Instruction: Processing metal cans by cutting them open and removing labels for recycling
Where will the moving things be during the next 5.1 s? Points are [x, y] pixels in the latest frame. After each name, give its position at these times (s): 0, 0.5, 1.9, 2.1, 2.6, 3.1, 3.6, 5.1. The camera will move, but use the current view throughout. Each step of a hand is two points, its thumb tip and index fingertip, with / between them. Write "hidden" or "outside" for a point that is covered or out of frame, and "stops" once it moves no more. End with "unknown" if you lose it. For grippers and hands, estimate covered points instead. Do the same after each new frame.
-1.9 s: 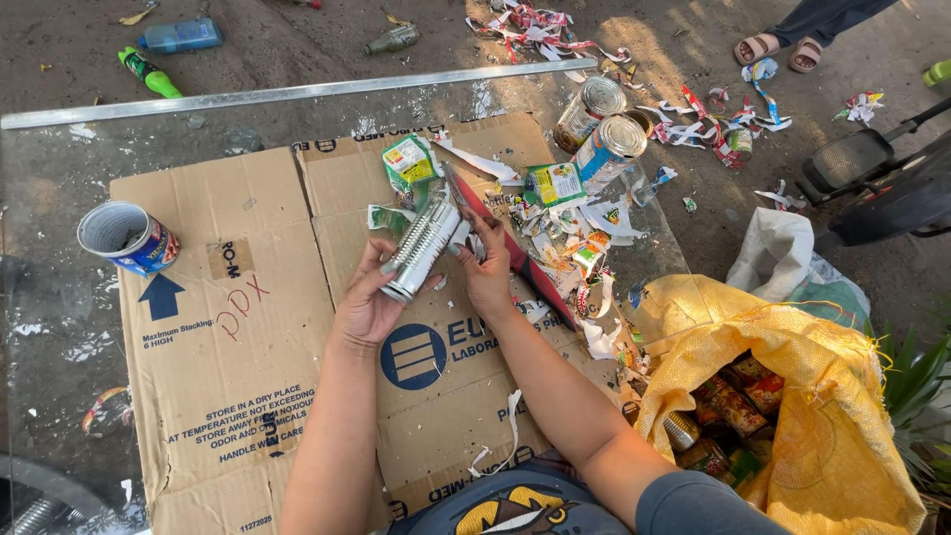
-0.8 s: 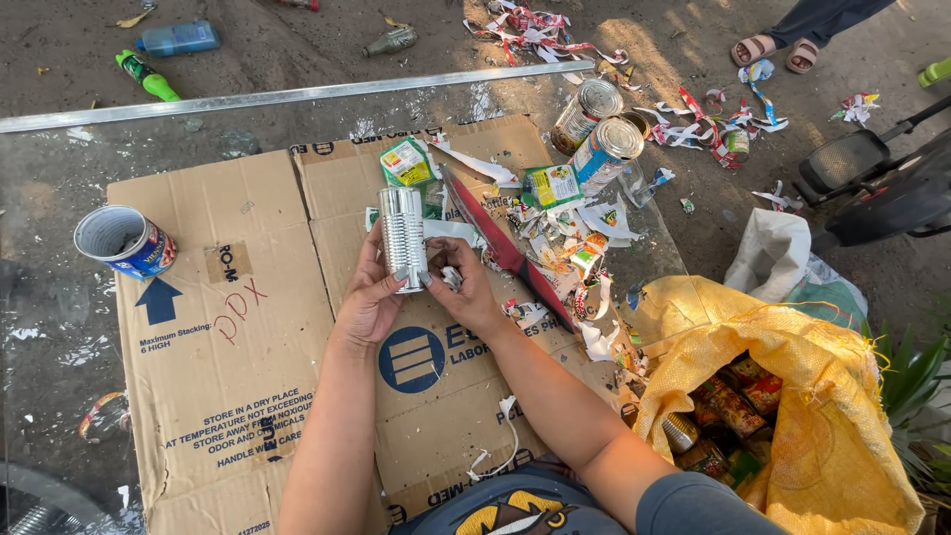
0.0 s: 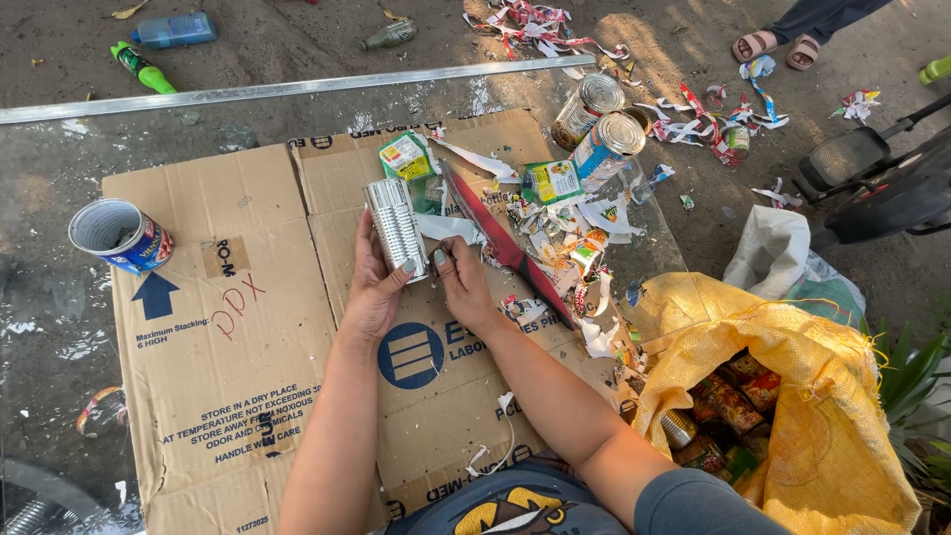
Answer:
bare silver ribbed tin can: [397, 230] [403, 232] [409, 239] [413, 251] [426, 282] [430, 289] [429, 286] [424, 284]
left hand: [419, 267]/[368, 210] [422, 267]/[375, 209] [386, 265]/[395, 215] [399, 269]/[394, 222] [436, 276]/[437, 248] [444, 273]/[448, 270] [442, 273]/[446, 276] [422, 263]/[436, 271]
right hand: [442, 249]/[438, 255] [434, 257]/[432, 256] [457, 241]/[456, 243] [452, 243]/[467, 233] [461, 245]/[451, 236] [459, 254]/[456, 246] [455, 249]/[453, 245] [450, 246]/[454, 248]

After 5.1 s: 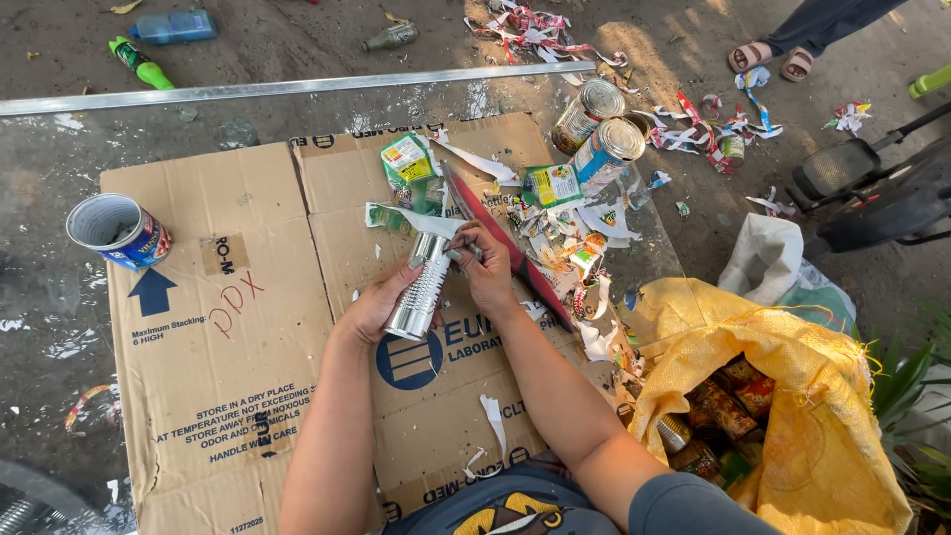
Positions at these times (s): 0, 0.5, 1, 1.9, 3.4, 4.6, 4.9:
bare silver ribbed tin can: [421, 285] [419, 287] [418, 286] [399, 273] [416, 269] [410, 263] [406, 260]
crumpled white label scrap: [473, 253] [471, 255] [470, 258] [460, 270] stops
left hand: [419, 264]/[433, 272] [421, 266]/[428, 277] [418, 263]/[428, 277] [378, 244]/[419, 268] [412, 272]/[406, 238] [411, 271]/[395, 226] [418, 276]/[393, 226]

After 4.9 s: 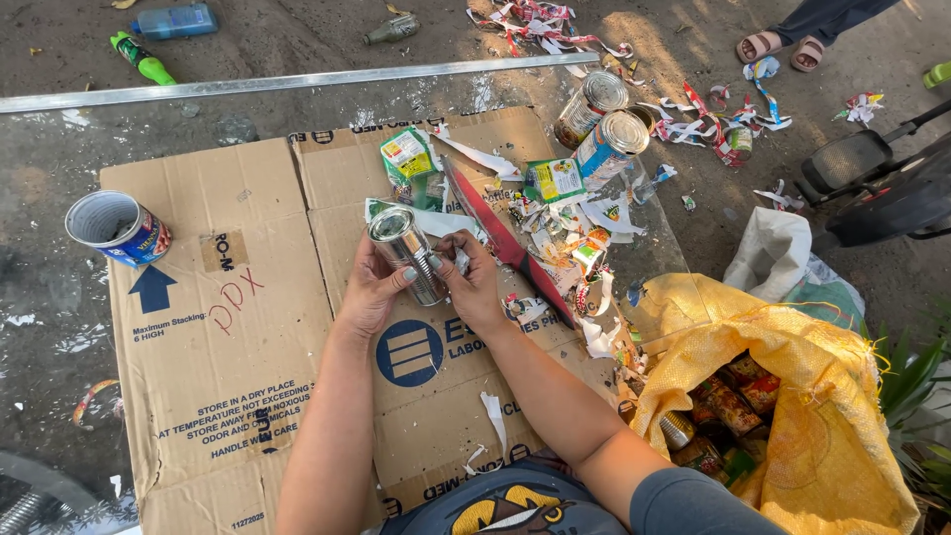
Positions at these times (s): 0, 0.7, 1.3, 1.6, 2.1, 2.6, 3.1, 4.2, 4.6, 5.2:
crumpled white label scrap: [461, 260] [455, 256] [457, 262] [457, 264] [456, 264] [457, 265] [459, 268] hidden hidden [451, 278]
left hand: [419, 273]/[395, 222] [421, 276]/[396, 224] [425, 277]/[405, 226] [412, 265]/[391, 219] [399, 253]/[398, 221] [411, 258]/[404, 222] [412, 256]/[403, 221] [414, 258]/[390, 223] [419, 257]/[394, 222] [390, 242]/[387, 216]
right hand: [435, 251]/[440, 247] [435, 249]/[441, 250] [442, 244]/[444, 249] [457, 233]/[456, 237] [434, 256]/[437, 247] [440, 258]/[440, 253] [443, 261]/[442, 254] [451, 244]/[446, 249] [442, 246]/[438, 255] [454, 237]/[464, 231]

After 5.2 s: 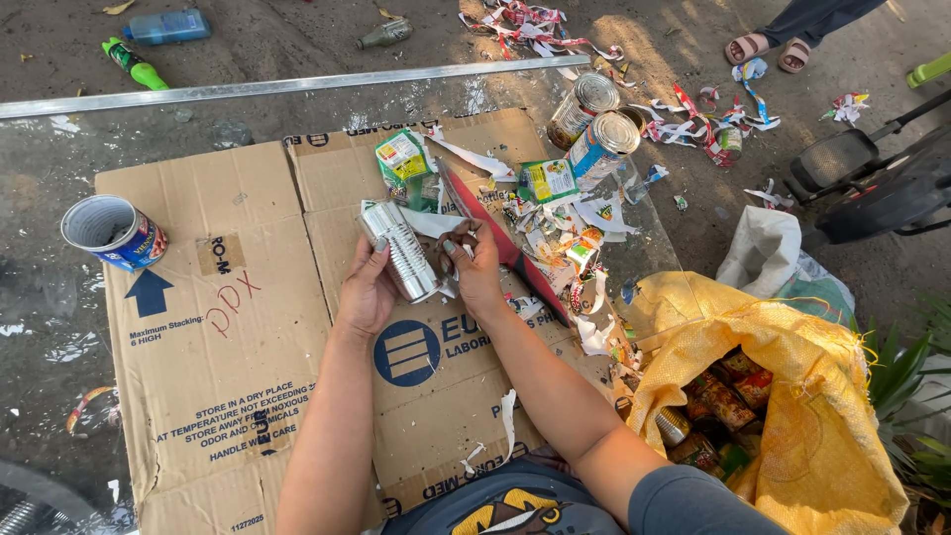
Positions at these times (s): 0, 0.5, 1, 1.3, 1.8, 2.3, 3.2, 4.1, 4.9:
bare silver ribbed tin can: [398, 253] [387, 251] [383, 247] [382, 245] [384, 244] [383, 245] [380, 245] [385, 245] [396, 251]
left hand: [386, 245]/[382, 219] [381, 242]/[375, 226] [368, 239]/[363, 211] [365, 241]/[358, 213] [365, 239]/[360, 213] [365, 239]/[359, 213] [367, 237]/[358, 215] [373, 236]/[360, 212] [380, 234]/[388, 218]
right hand: [450, 239]/[459, 233] [431, 253]/[419, 248] [415, 277]/[415, 238] [412, 276]/[412, 239] [412, 277]/[413, 234] [410, 275]/[412, 238] [408, 272]/[409, 241] [421, 265]/[416, 240] [416, 277]/[420, 256]

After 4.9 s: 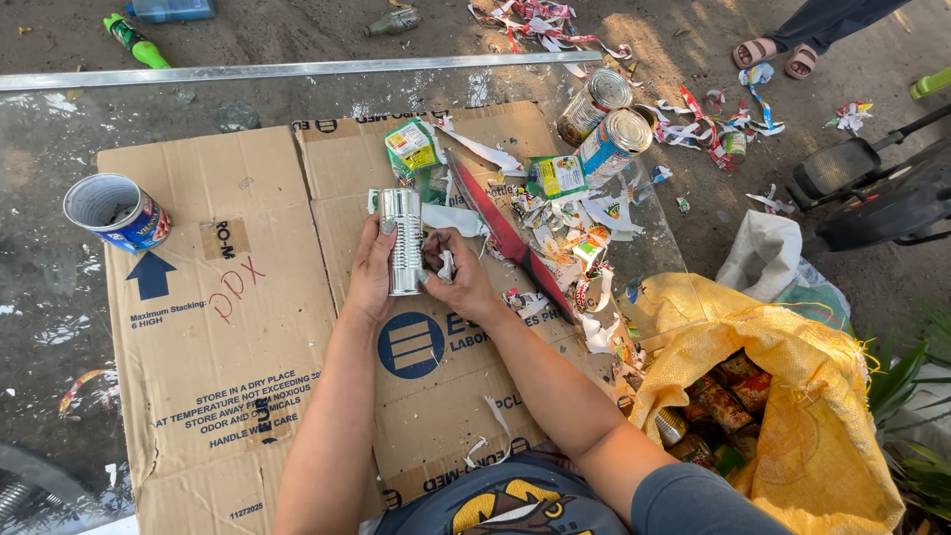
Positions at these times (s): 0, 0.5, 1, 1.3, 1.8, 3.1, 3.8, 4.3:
large red knife: [508, 239] [508, 239] [508, 239] [508, 239] [508, 239] [515, 190] [392, 276] [393, 279]
crumpled white label scrap: [446, 266] [445, 268] [444, 267] [442, 270] [441, 272] [472, 255] stops
left hand: [385, 225]/[394, 209] [383, 225]/[395, 216] [384, 226]/[394, 215] [380, 225]/[392, 215] [380, 226]/[391, 214] [384, 238]/[406, 229] [384, 236]/[391, 213] [386, 238]/[391, 217]
right hand: [421, 269]/[426, 248] [421, 271]/[423, 249] [428, 266]/[425, 253] [422, 273]/[425, 254] [416, 272]/[425, 259] [535, 261]/[539, 231] [454, 317]/[450, 297] [457, 318]/[452, 301]

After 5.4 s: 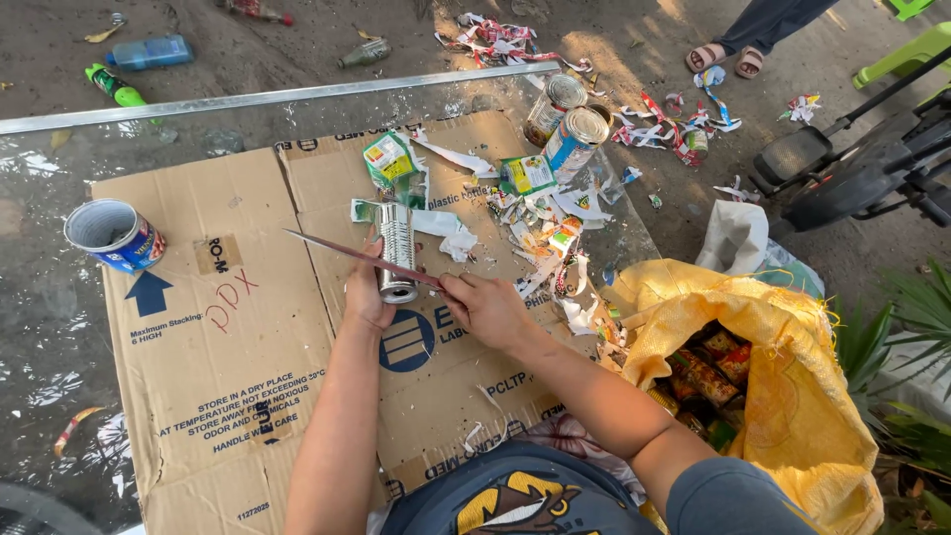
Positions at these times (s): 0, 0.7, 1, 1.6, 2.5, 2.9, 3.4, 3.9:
large red knife: [383, 265] [394, 247] [389, 262] [412, 213] [386, 238] [384, 241] stops
left hand: [377, 241]/[378, 223] [377, 244]/[378, 224] [376, 242]/[381, 224] [381, 246]/[377, 222] [381, 248]/[393, 244] [384, 242]/[394, 240] stops
right hand: [447, 295]/[444, 286] [445, 286]/[449, 281] [447, 292]/[444, 281] [431, 250]/[433, 198] [403, 302]/[398, 249] [407, 300]/[401, 257] stops

